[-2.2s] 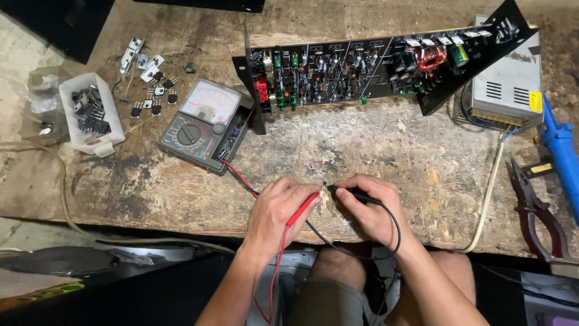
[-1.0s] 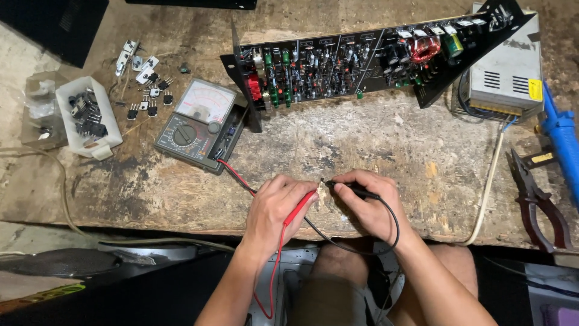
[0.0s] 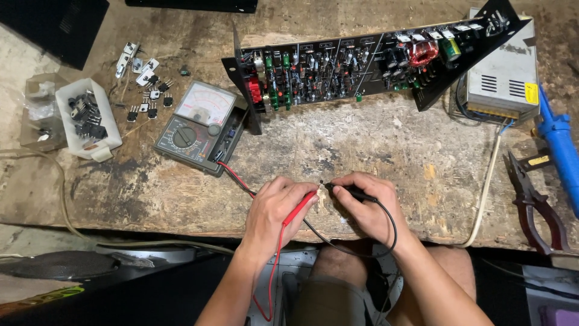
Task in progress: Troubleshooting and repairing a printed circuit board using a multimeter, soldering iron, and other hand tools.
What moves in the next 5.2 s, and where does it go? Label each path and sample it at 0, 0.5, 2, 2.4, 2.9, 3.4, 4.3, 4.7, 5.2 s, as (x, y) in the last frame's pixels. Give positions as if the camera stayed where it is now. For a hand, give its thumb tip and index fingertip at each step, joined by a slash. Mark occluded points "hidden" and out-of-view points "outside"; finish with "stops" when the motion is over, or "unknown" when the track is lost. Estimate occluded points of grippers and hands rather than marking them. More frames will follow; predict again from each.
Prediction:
red multimeter probe: (299, 207) (298, 208) (296, 204) (297, 203) (297, 203) (297, 202) (235, 282) hidden hidden
tiny black transistor: (321, 182) (321, 182) (321, 182) (321, 182) (321, 182) (321, 182) hidden hidden (398, 141)
left hand: (312, 197)/(317, 189) (312, 197)/(318, 191) (311, 196)/(315, 187) (313, 196)/(316, 187) (314, 196)/(317, 187) (313, 196)/(316, 188) (256, 258)/(255, 252) (245, 240)/(247, 226) (408, 146)/(407, 145)
right hand: (335, 189)/(333, 186) (333, 191)/(330, 187) (330, 192)/(328, 191) (330, 193)/(328, 191) (331, 193)/(329, 192) (331, 193)/(329, 191) (324, 191)/(326, 185) (336, 200)/(335, 196) (412, 148)/(416, 141)

